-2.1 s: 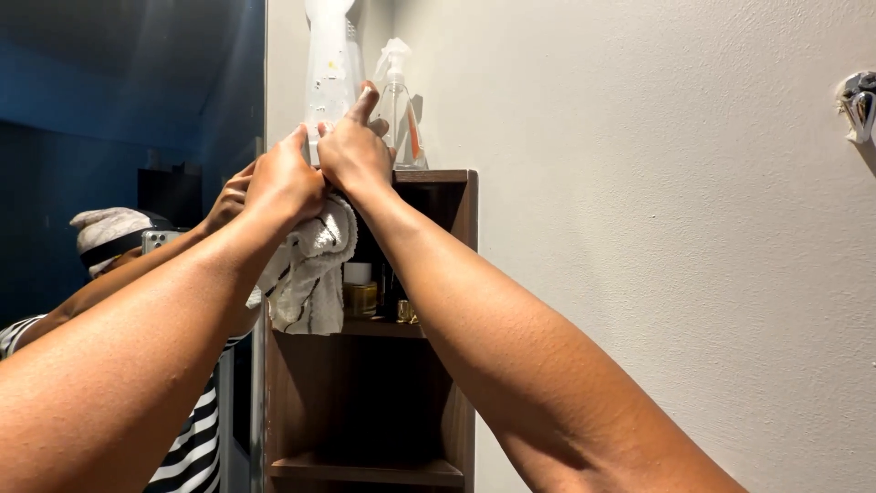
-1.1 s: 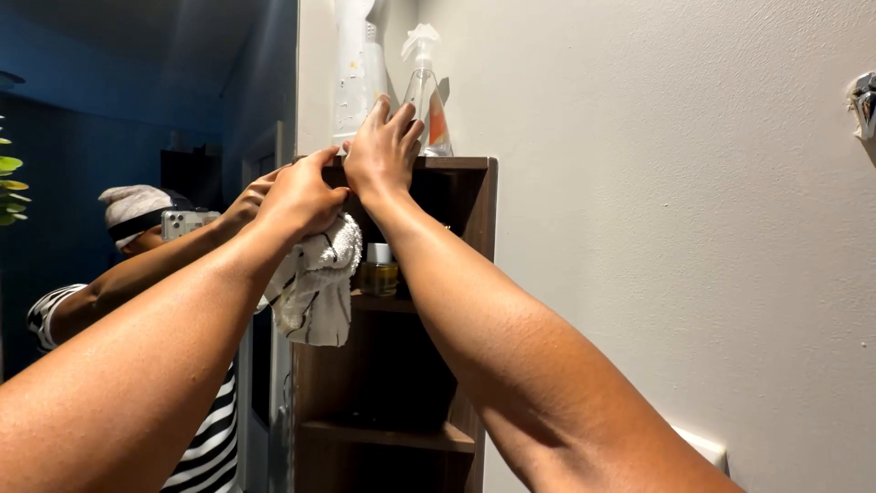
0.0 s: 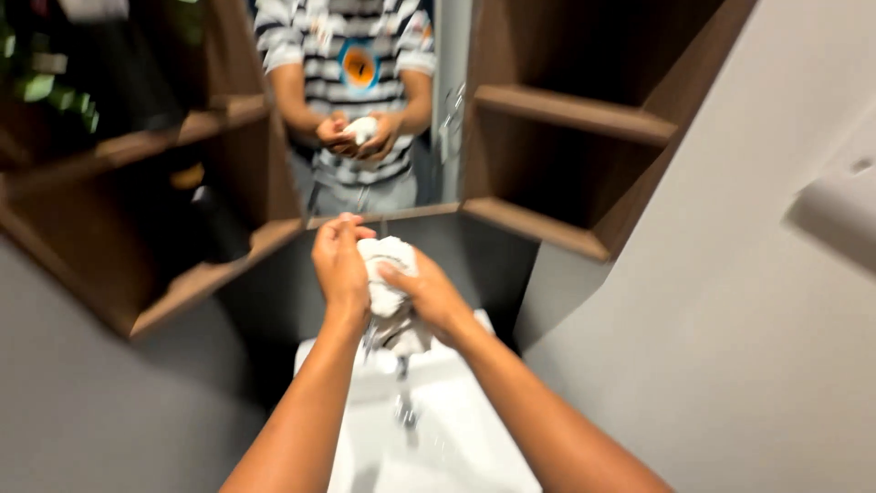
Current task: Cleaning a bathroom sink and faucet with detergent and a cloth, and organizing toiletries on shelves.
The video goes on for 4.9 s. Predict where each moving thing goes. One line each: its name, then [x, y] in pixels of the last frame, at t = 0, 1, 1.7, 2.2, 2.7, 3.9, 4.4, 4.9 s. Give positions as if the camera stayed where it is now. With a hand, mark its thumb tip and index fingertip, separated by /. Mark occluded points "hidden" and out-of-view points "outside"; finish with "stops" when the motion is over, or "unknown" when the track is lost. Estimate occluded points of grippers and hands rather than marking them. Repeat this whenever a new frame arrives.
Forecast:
white cloth with dark stripes: [390, 288] [465, 404] [414, 407] [411, 406] [404, 401] [401, 402] [396, 401] [401, 405]
left hand: [346, 217]/[358, 222] [365, 365]/[345, 366] [382, 342]/[367, 349] [380, 337]/[365, 353] [378, 333]/[363, 357] [372, 312]/[371, 346] [373, 317]/[372, 349] [376, 323]/[373, 352]
right hand: [382, 266]/[374, 252] [486, 376]/[464, 374] [435, 378]/[415, 378] [431, 380]/[409, 379] [424, 368]/[403, 369] [409, 369]/[406, 362] [395, 376]/[401, 357] [405, 372]/[400, 376]

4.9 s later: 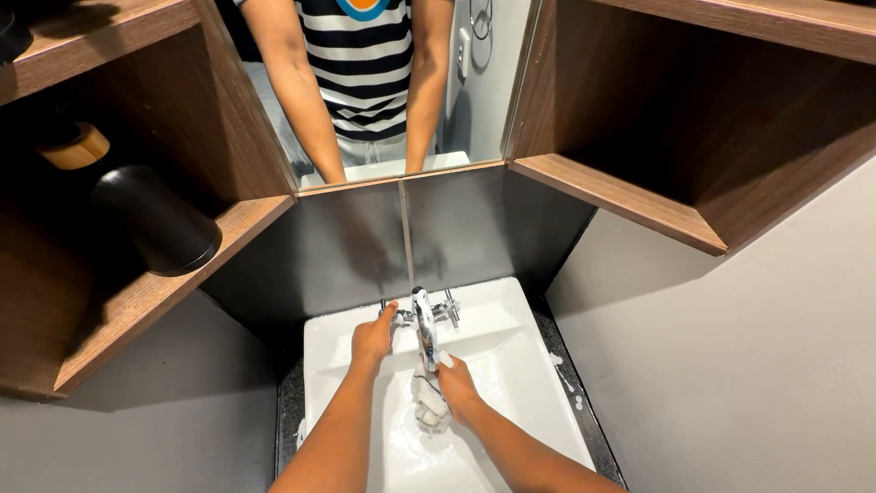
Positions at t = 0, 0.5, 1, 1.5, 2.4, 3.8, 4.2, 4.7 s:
white cloth with dark stripes: [430, 400] [453, 415] [437, 426] [447, 426] [480, 452] [411, 436] [399, 375] [373, 425]
left hand: [393, 304]/[391, 337] [399, 347]/[394, 362] [424, 395]/[434, 410] [429, 408]/[442, 425] [439, 426]/[444, 449] [383, 438]/[389, 433] [387, 420]/[389, 416] [396, 428]/[380, 425]
right hand: [431, 362]/[425, 365] [442, 440]/[446, 415] [432, 442]/[426, 412] [440, 440]/[444, 416] [490, 471]/[486, 465] outside/[388, 465] [407, 426]/[404, 390] [380, 482]/[369, 464]

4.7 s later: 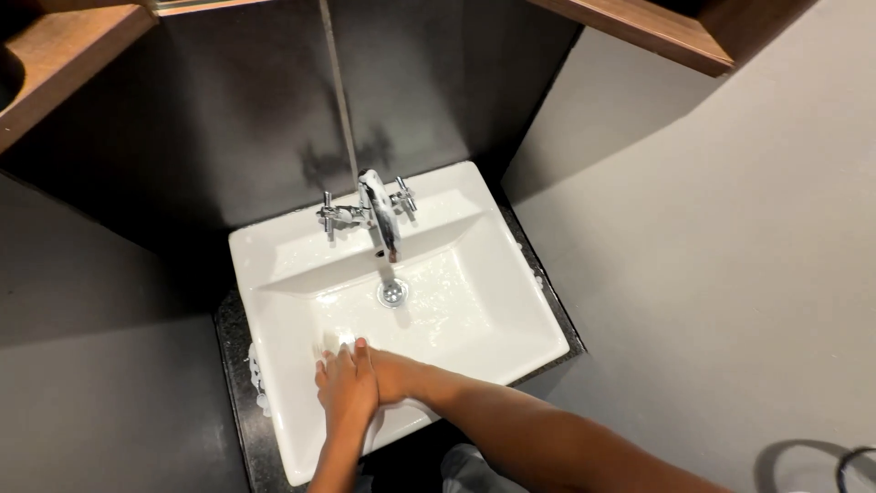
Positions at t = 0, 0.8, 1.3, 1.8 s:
white cloth with dark stripes: [335, 345] [412, 399] [446, 360] [477, 325]
left hand: [362, 345]/[342, 344] [379, 350]/[380, 370] [349, 383]/[359, 391] [446, 366]/[440, 381]
right hand: [349, 400]/[335, 384] [407, 433]/[403, 393] [320, 448]/[325, 433] [464, 366]/[471, 336]

